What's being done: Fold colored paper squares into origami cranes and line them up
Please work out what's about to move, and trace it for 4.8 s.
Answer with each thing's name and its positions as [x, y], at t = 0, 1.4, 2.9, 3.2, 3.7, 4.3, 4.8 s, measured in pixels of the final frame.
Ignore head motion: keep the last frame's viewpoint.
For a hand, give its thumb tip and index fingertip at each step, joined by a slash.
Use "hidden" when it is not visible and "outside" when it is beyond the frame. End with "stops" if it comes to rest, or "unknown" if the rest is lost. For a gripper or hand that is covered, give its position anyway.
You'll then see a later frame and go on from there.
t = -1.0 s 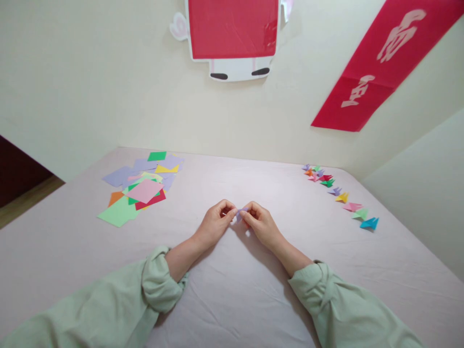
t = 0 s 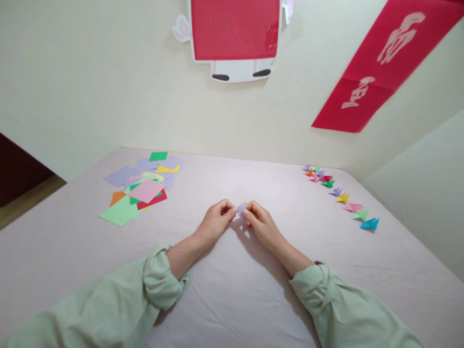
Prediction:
light purple origami paper: [241, 211] [247, 219] [235, 210] stops
left hand: [239, 209]/[236, 216] [243, 222]/[240, 228] [235, 204]/[230, 209] [233, 202]/[229, 208] [240, 206]/[241, 205] [240, 212]/[241, 211] [238, 209]/[237, 213]
right hand: [244, 209]/[246, 218] [245, 207]/[250, 216] [244, 210]/[252, 226] [246, 213]/[245, 207] [246, 210]/[245, 212] [245, 211]/[246, 214] [239, 217]/[240, 214]

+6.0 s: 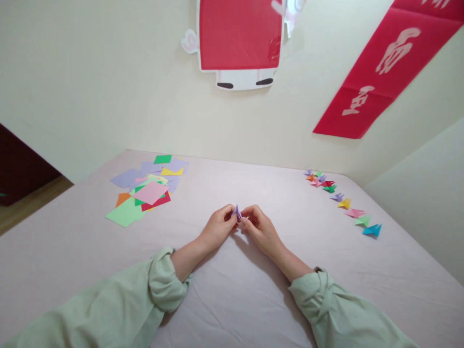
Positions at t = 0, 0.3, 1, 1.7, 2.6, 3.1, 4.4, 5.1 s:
left hand: [242, 215]/[240, 221] [242, 215]/[241, 221] [239, 211]/[237, 216] [238, 212]/[232, 214] [237, 216]/[241, 205] [237, 215]/[237, 209] [241, 216]/[244, 214] [242, 223]/[248, 212]
right hand: [242, 219]/[243, 217] [245, 217]/[244, 216] [244, 218]/[244, 221] [247, 214]/[249, 217] [246, 215]/[248, 218] [245, 216]/[247, 220] [250, 211]/[252, 213] [252, 217]/[243, 210]

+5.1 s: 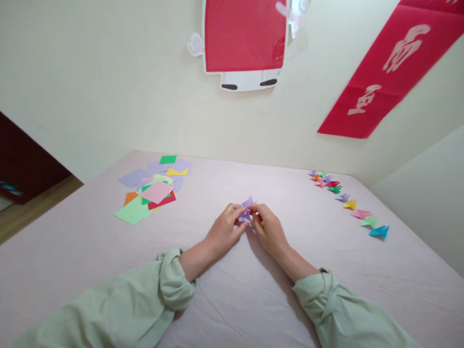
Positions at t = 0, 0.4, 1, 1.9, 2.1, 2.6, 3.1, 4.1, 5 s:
left hand: [245, 223]/[252, 212] [235, 216]/[245, 207] [239, 217]/[240, 215] [246, 221]/[245, 219] [244, 220]/[243, 220] [245, 221]/[244, 221] [244, 220]/[242, 212] [240, 220]/[242, 225] [242, 220]/[242, 224]
right hand: [255, 217]/[246, 210] [257, 218]/[248, 214] [256, 221]/[249, 215] [249, 218]/[248, 222] [249, 219]/[247, 221] [248, 219]/[246, 219] [248, 220]/[248, 207] [248, 220]/[244, 217] [249, 219]/[245, 221]

